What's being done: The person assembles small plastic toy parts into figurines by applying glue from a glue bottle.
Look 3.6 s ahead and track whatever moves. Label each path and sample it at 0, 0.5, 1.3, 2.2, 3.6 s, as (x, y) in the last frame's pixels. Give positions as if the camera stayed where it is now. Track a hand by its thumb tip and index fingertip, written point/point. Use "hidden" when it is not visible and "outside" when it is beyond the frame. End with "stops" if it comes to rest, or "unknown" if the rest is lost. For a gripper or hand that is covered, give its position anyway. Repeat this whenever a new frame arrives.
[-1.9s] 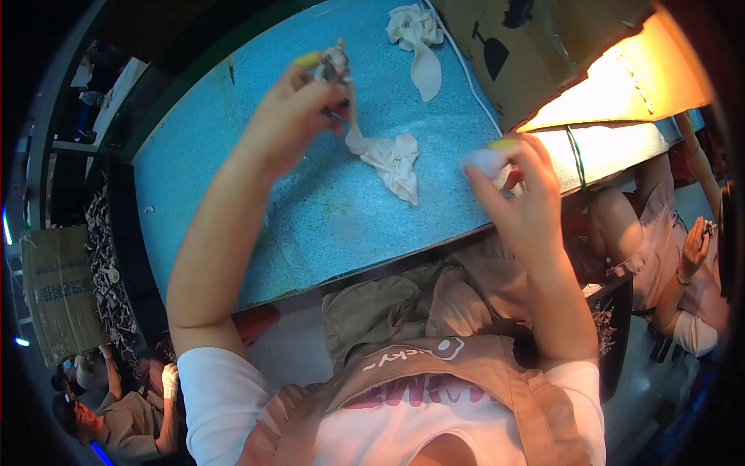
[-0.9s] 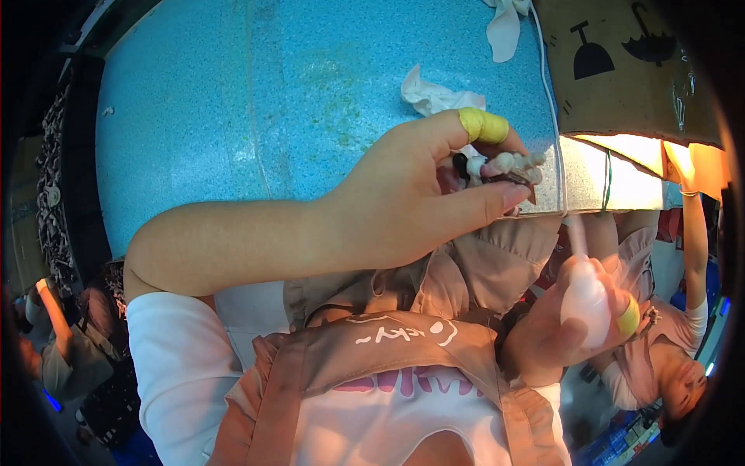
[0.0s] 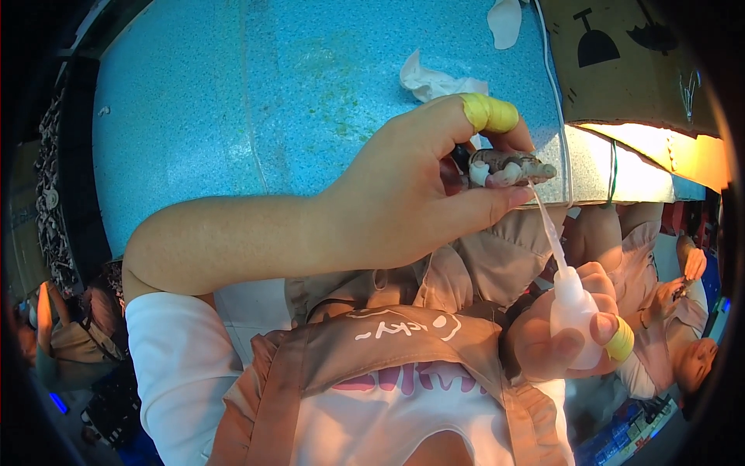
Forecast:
small brown and white toy figurine: (508, 169) (498, 164) (496, 158) (474, 176) (510, 212)
translucent glue bottle with long nozzle: (574, 318) (583, 311) (589, 302) (529, 98) (529, 98)
left hand: (513, 205)/(516, 146) (488, 195)/(505, 143) (485, 193)/(503, 140) (470, 206)/(481, 148) (491, 237)/(511, 196)
right hand: (547, 334)/(573, 314) (567, 335)/(585, 316) (595, 323)/(614, 292) (614, 118)/(623, 110) (531, 233)/(564, 218)

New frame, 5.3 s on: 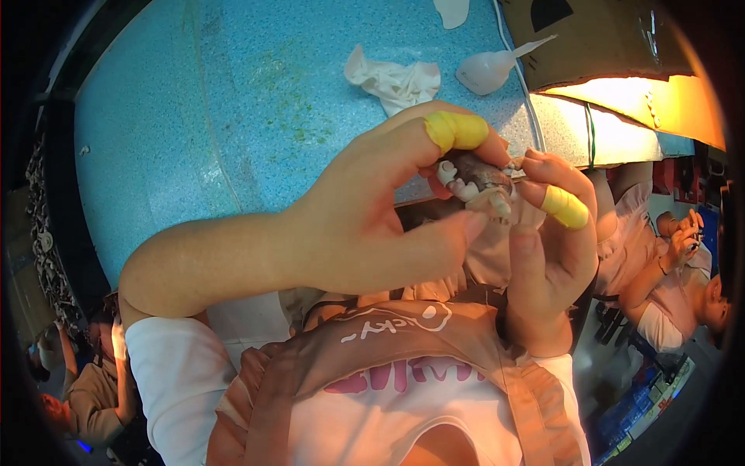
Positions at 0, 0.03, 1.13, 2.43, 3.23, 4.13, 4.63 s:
small brown and white toy figurine: (480, 184) (478, 184) (486, 161) (495, 183) (488, 185) (467, 201) (468, 199)
crumpled white wiping cloth: (396, 83) (396, 83) (396, 83) (396, 83) (396, 83) (460, 167) (499, 233)
small beige plastic toy part: (490, 204) (488, 203) (508, 168) (513, 158) (489, 172) (466, 236) hidden
left hand: (450, 219)/(492, 164) (449, 220)/(491, 163) (480, 207)/(499, 143) (481, 234)/(495, 136) (490, 190)/(504, 158) (460, 253)/(509, 156) (464, 241)/(513, 164)
right hand: (512, 222)/(531, 186) (509, 223)/(528, 184) (478, 217)/(534, 154) (474, 225)/(523, 151) (496, 280)/(511, 174) (410, 213)/(406, 187) (487, 257)/(507, 232)

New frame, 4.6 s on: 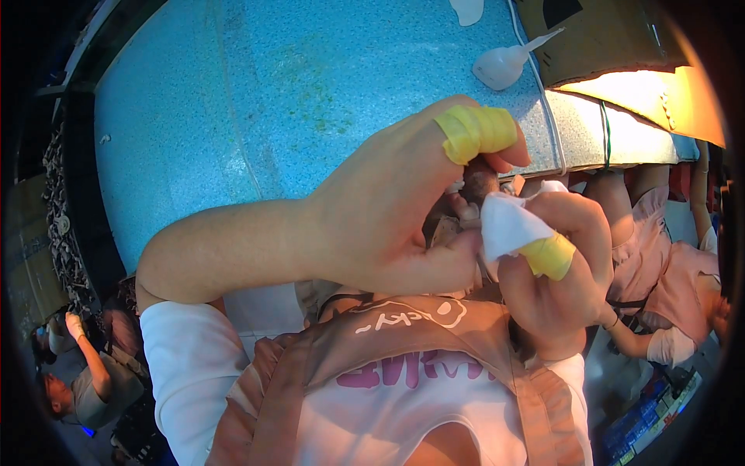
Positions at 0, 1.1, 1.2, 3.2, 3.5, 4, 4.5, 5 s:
small brown and white toy figurine: (480, 192) (463, 195) (463, 198) hidden hidden hidden hidden hidden
crumpled white wiping cloth: (510, 226) (398, 63) (413, 61) stops
left hand: (475, 234)/(523, 157) (448, 252)/(469, 130) (450, 252)/(468, 135) (514, 191)/(508, 194) (517, 209)/(526, 178) (411, 162)/(445, 104) (319, 163)/(327, 131) (385, 173)/(409, 107)
right hand: (499, 252)/(518, 226) (399, 161)/(402, 118) (406, 161)/(413, 118) (512, 280)/(511, 264) (644, 182)/(656, 175) (673, 94)/(681, 101) (652, 42)/(661, 43) (665, 83)/(672, 83)

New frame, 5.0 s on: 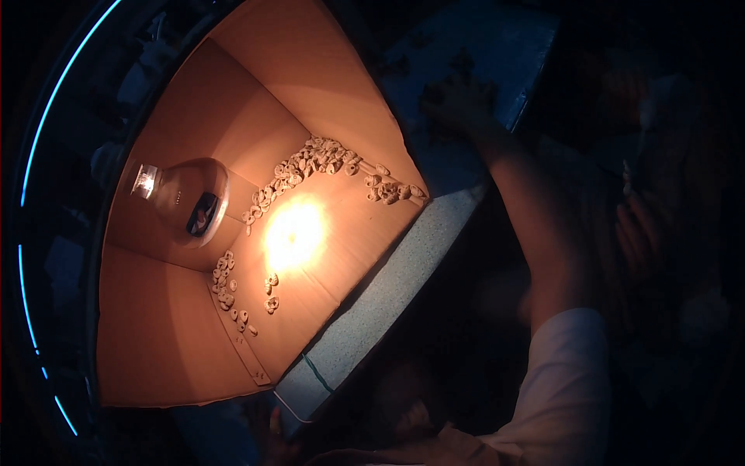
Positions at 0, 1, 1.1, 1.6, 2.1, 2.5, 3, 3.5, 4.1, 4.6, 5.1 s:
translucent glue bottle with long nozzle: (252, 396) (252, 396) (252, 396) (252, 396) (252, 396) (252, 396) (252, 396) (252, 396) (273, 405) (260, 448) (252, 464)
bunch of brown toy figurines: (448, 89) (461, 144) (458, 148) (479, 200) (493, 241) (451, 368) (228, 438) (228, 391) stops
small brown and white toy figurine: hidden hidden hidden hidden hidden hidden hidden (189, 395) (242, 417) (255, 420) (252, 421)
left hand: (302, 432)/(275, 409) (486, 222)/(504, 214) (489, 211)/(508, 200) (483, 186)/(506, 166) (478, 229)/(497, 214) (404, 370)/(436, 350) (216, 436)/(223, 421) (194, 396)/(183, 384) (232, 418)/(248, 413) (258, 429)/(252, 411) (258, 432)/(249, 415)
right hand: (426, 111)/(436, 86) (432, 142)/(450, 122) (439, 149)/(455, 128) (465, 176)/(479, 149) (500, 225)/(508, 196) (475, 364)/(474, 331) (229, 449)/(218, 422) (263, 422)/(242, 403) (273, 413)/(271, 392) (264, 459)/(257, 431) outside/(259, 463)

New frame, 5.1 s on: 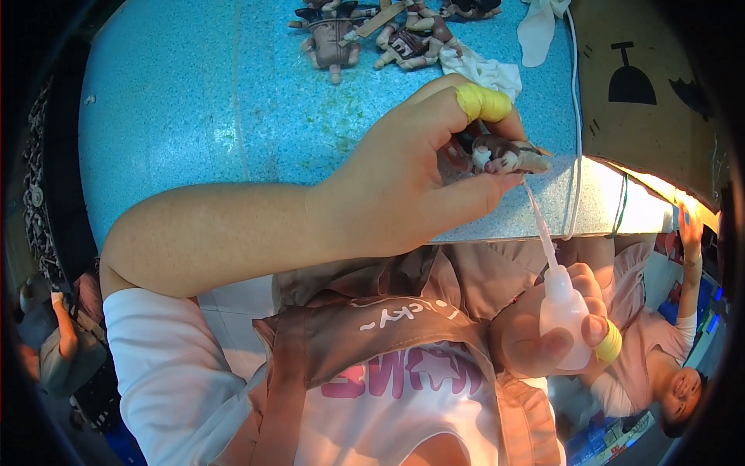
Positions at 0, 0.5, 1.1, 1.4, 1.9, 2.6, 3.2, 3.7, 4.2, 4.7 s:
translucent glue bottle with long nozzle: (563, 323) (561, 319) (572, 310) (575, 310) (601, 288) (561, 138) stops
small brown and white toy figurine: (504, 156) (502, 158) (501, 156) (504, 154) (504, 150) (457, 155) (499, 184) (510, 219) (511, 220) (515, 228)
small beige plastic toy part: hidden hidden hidden hidden hidden hidden (643, 205) (550, 234) (540, 232) (522, 245)
left hand: (497, 192)/(509, 140) (500, 195)/(509, 142) (483, 178)/(501, 133) (484, 178)/(504, 132) (487, 181)/(508, 131) (452, 168)/(458, 120) (489, 209)/(505, 157) (492, 237)/(511, 196) (497, 240)/(524, 204) (491, 239)/(530, 208)
right hand: (551, 324)/(586, 323) (533, 315)/(584, 323) (546, 306)/(591, 317) (565, 311)/(602, 316) (617, 292)/(635, 258) (618, 159)/(630, 155) (621, 204)/(640, 202) (543, 244)/(569, 243) (536, 254)/(561, 248) (538, 256)/(566, 242)

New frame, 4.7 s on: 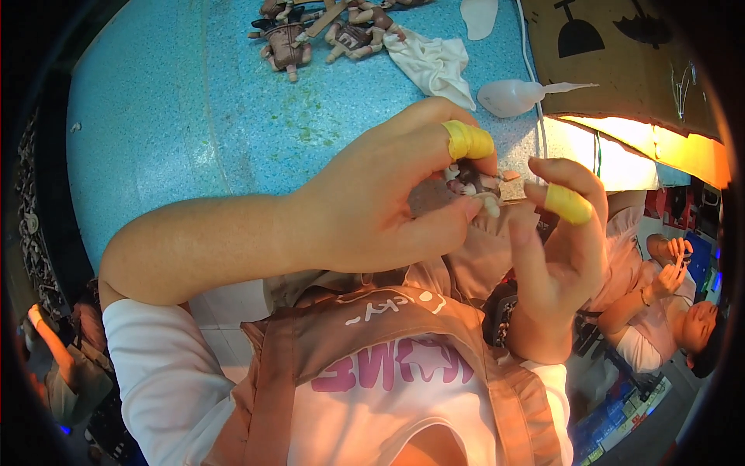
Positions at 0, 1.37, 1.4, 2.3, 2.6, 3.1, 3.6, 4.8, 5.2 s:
small brown and white toy figurine: (475, 186) (493, 211) (493, 212) (489, 221) (477, 213) (463, 217) (465, 240) (469, 213) (547, 281)
small beige plastic toy part: (485, 203) (501, 188) (501, 189) (477, 207) (473, 218) (458, 232) hidden hidden hidden
left hand: (454, 202)/(486, 164) (468, 259)/(490, 167) (469, 260)/(489, 168) (477, 229)/(493, 124) (476, 238)/(499, 138) (451, 259)/(502, 168) (446, 254)/(508, 222) (456, 235)/(487, 142) (411, 101)/(456, 32)
right hand: (507, 213)/(531, 192) (455, 258)/(517, 175) (455, 259)/(517, 175) (472, 237)/(515, 193) (469, 234)/(505, 197) (465, 241)/(486, 208) (475, 255)/(492, 221) (495, 229)/(510, 206) (560, 289)/(564, 278)

